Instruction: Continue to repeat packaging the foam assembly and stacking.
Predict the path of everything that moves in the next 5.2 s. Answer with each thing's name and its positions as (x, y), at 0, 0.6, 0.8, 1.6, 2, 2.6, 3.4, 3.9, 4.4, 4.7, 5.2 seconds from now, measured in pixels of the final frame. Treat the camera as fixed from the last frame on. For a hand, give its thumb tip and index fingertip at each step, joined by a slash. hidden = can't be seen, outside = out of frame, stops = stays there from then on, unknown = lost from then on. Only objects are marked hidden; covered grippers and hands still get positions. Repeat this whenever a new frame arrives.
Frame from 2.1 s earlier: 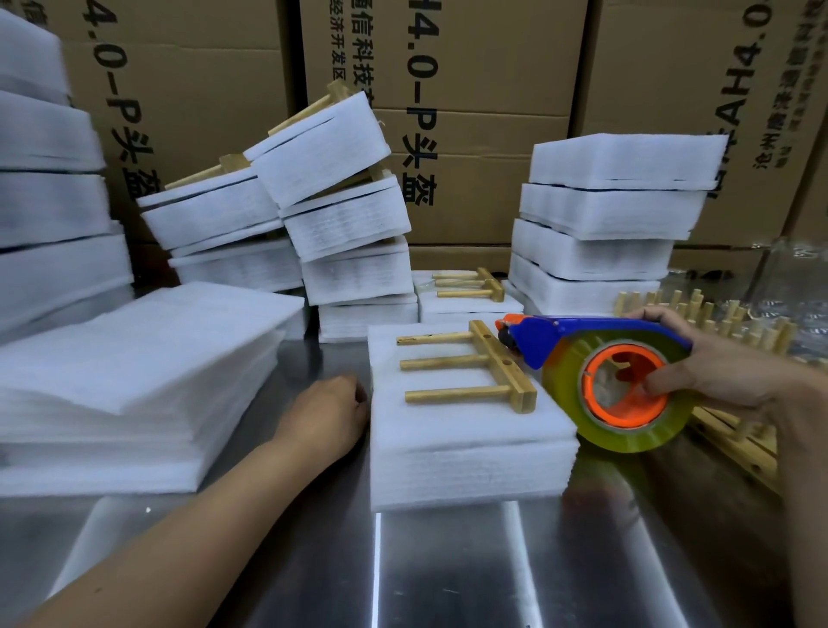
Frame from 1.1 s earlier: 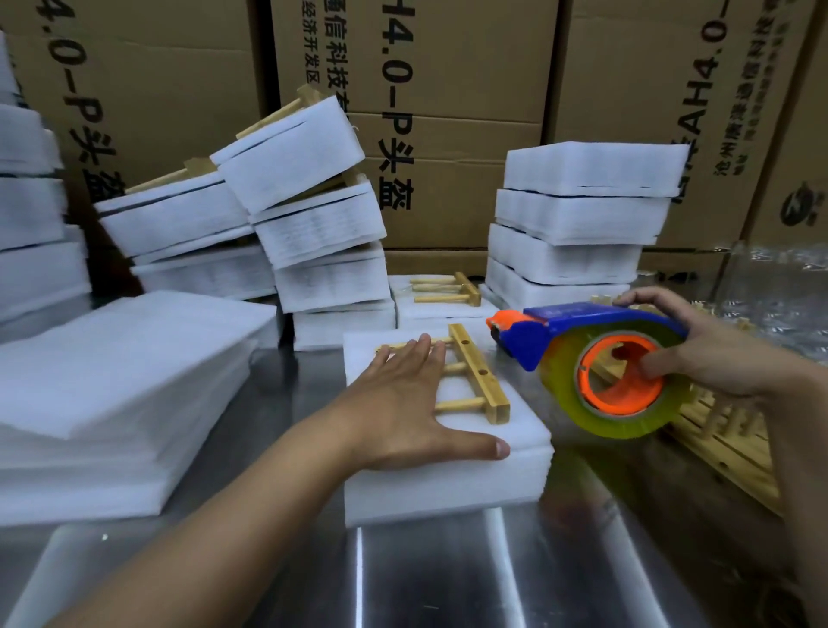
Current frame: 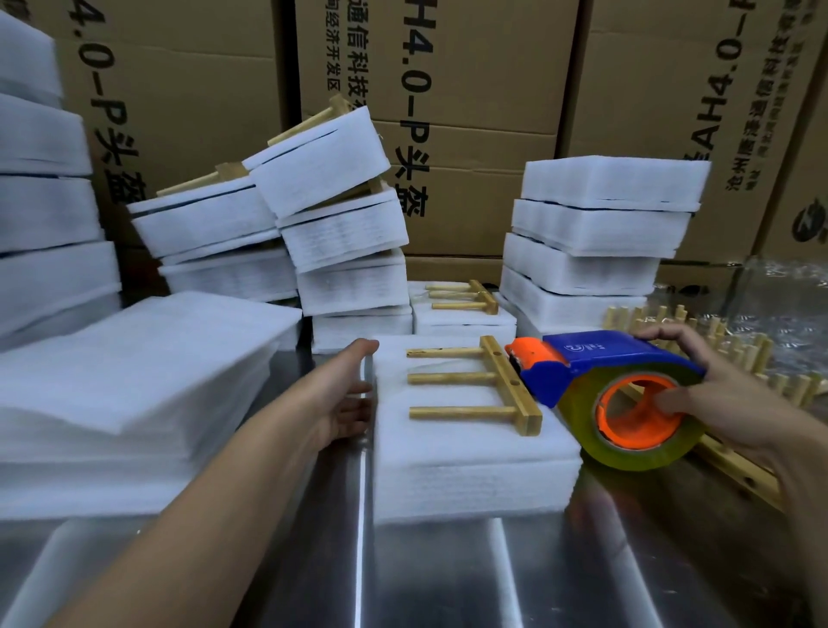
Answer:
blue and orange tape dispenser: (615, 392) (616, 393) (617, 393) (614, 394) (538, 399) (544, 400) (594, 388) (620, 411) (559, 414) stops
white foam package with wooden rack on top: (468, 425) (472, 426) (472, 427) (467, 429) (355, 436) (368, 445) stops
left hand: (382, 345)/(381, 391) (405, 358)/(391, 386) (401, 369)/(394, 382) (407, 344)/(412, 372) (324, 346)/(324, 369) (400, 351)/(392, 337) (400, 353)/(381, 338) (405, 353)/(381, 336) (407, 354)/(386, 341) (410, 353)/(376, 340) (410, 354)/(378, 341)
right hand: (652, 413)/(630, 346) (651, 417)/(632, 347) (653, 416)/(631, 347) (651, 416)/(635, 347) (561, 415)/(557, 345) (571, 426)/(565, 349) (630, 411)/(604, 317) (663, 428)/(611, 341) (588, 406)/(529, 346) (577, 436)/(528, 348) (549, 406)/(521, 354)

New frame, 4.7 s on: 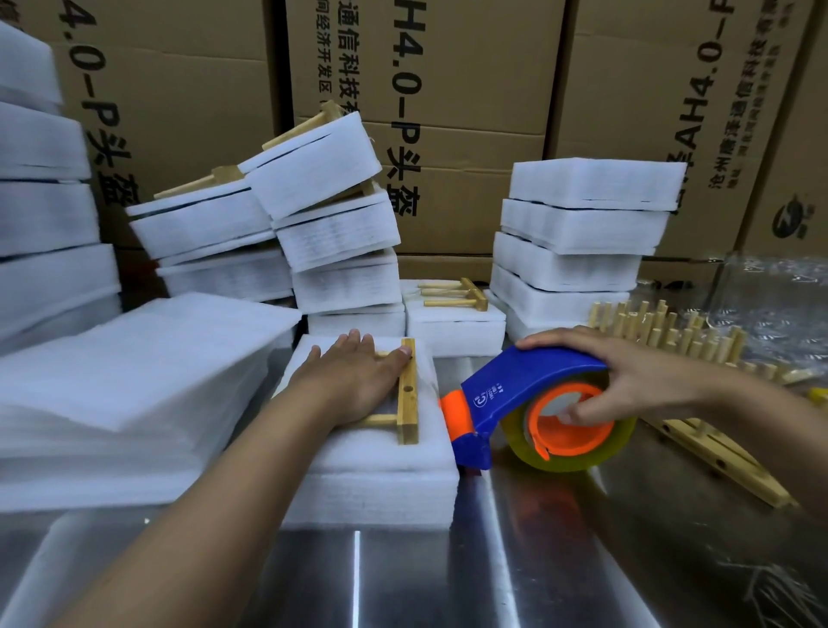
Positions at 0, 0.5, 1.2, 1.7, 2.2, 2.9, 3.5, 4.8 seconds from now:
blue and orange tape dispenser: (543, 405) (538, 405) (530, 384) (530, 385) (549, 402) (576, 404) (613, 418) (635, 416)
left hand: (402, 347)/(370, 336) (402, 349)/(372, 337) (404, 350)/(397, 348) (405, 348)/(378, 356) (413, 316)/(377, 334) (396, 287)/(379, 299) (395, 298)/(381, 308) (394, 282)/(381, 302)
right hand: (557, 422)/(513, 341) (531, 394)/(506, 346) (485, 352)/(471, 329) (473, 356)/(468, 332) (510, 378)/(495, 344) (545, 377)/(537, 345) (616, 477)/(590, 430) (426, 329)/(394, 359)

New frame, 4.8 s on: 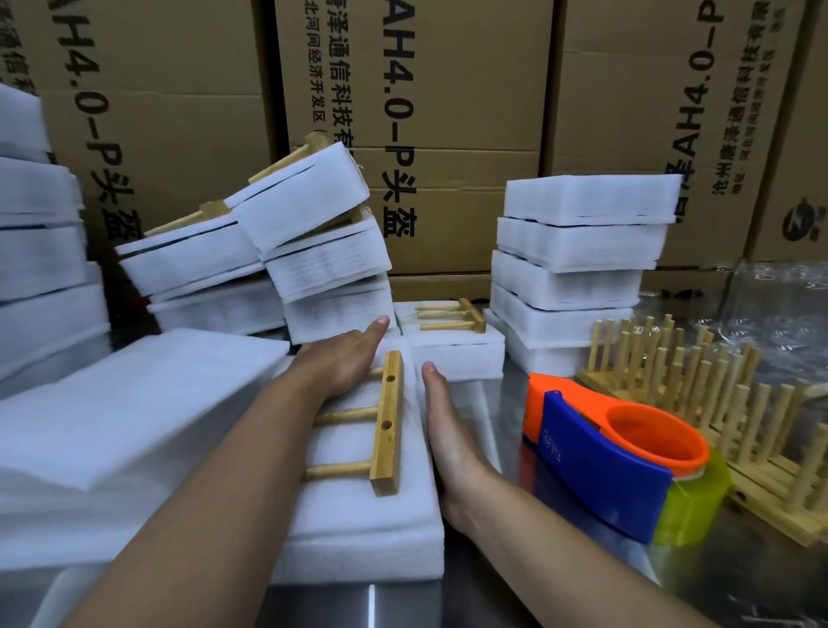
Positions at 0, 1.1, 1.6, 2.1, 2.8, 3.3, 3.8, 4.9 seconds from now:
white foam package with wooden rack on top: (362, 460) (394, 408) (386, 408) (378, 408) (374, 406) (371, 405) (429, 374) (439, 289)
left hand: (384, 310)/(374, 330) (341, 337)/(352, 350) unknown

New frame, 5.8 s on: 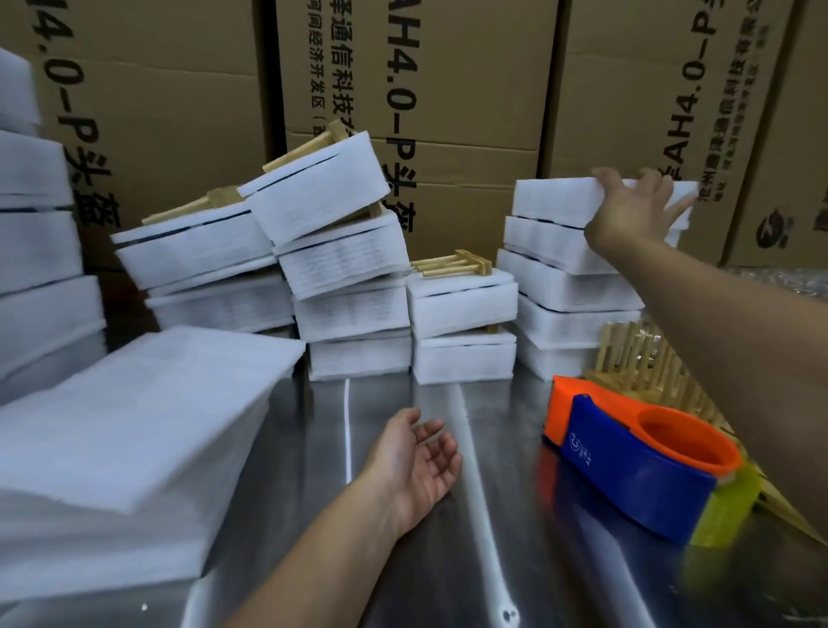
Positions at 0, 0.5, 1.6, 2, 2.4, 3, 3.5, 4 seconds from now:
white foam block holding six cups: (598, 203) (599, 203) (458, 489) (465, 524) (507, 559) stops
thin white foam sheet: (136, 404) (136, 404) (136, 404) (136, 404) (136, 404) (124, 400) (330, 285) (462, 353)
left hand: (426, 410)/(446, 423) (421, 406)/(448, 420) (336, 383)/(361, 397) (349, 402)/(365, 404) (347, 402)/(366, 406) (292, 357)/(317, 354) (393, 372)/(402, 389) (374, 370)/(369, 401)
right hand: (615, 224)/(605, 175) (610, 223)/(605, 188) (424, 604)/(402, 506) (404, 505)/(389, 445) (394, 481)/(390, 456) (406, 479)/(396, 464) (504, 357)/(500, 341) (529, 378)/(533, 354)

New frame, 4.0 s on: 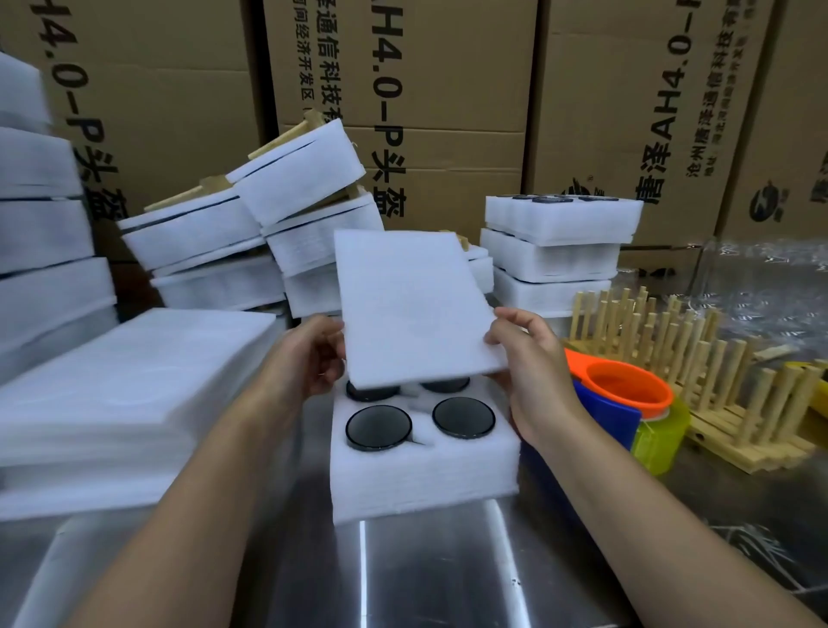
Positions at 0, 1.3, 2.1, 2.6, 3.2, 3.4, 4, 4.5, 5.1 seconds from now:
thin white foam sheet: (414, 307) (406, 390) (413, 390) stops
left hand: (346, 330)/(339, 353) (337, 351)/(316, 374) (346, 353)/(337, 374) (349, 351)/(320, 376) (441, 385)/(425, 347) (440, 387)/(426, 347) (454, 396)/(447, 354) stops
right hand: (483, 333)/(486, 312) (456, 371)/(451, 381) (451, 375)/(446, 359) (439, 376)/(435, 370) (431, 381)/(426, 372) (432, 382)/(429, 377) (526, 316)/(513, 307) (727, 402)/(753, 393) (732, 407)/(760, 399)

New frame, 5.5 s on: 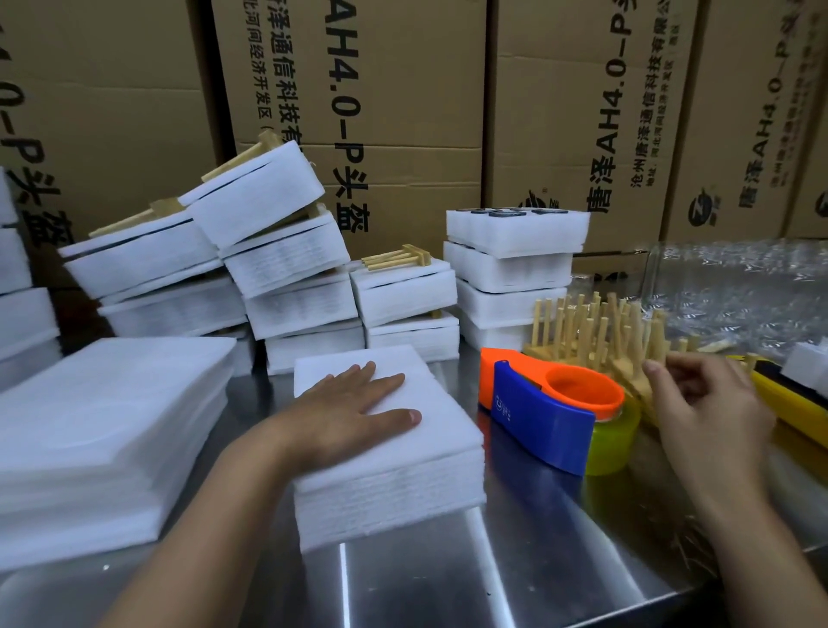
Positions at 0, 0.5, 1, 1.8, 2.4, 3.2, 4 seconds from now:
blue and orange tape dispenser: (558, 409) (558, 409) (558, 409) (558, 409) (558, 409) (558, 409) (534, 404)
wooden three-peg rack: (653, 363) (413, 352) (399, 384) (414, 378) (411, 389) stops
left hand: (418, 411)/(412, 368) (419, 412)/(399, 355) (424, 410)/(407, 367) (299, 359)/(298, 346) (328, 365)/(296, 360) (337, 371)/(312, 362) (337, 370)/(324, 370)
right hand: (650, 365)/(661, 360) (393, 357)/(408, 352) (437, 329)/(430, 339) (421, 362)/(410, 346) (411, 370)/(408, 353) (410, 378)/(398, 353) (524, 419)/(548, 342)

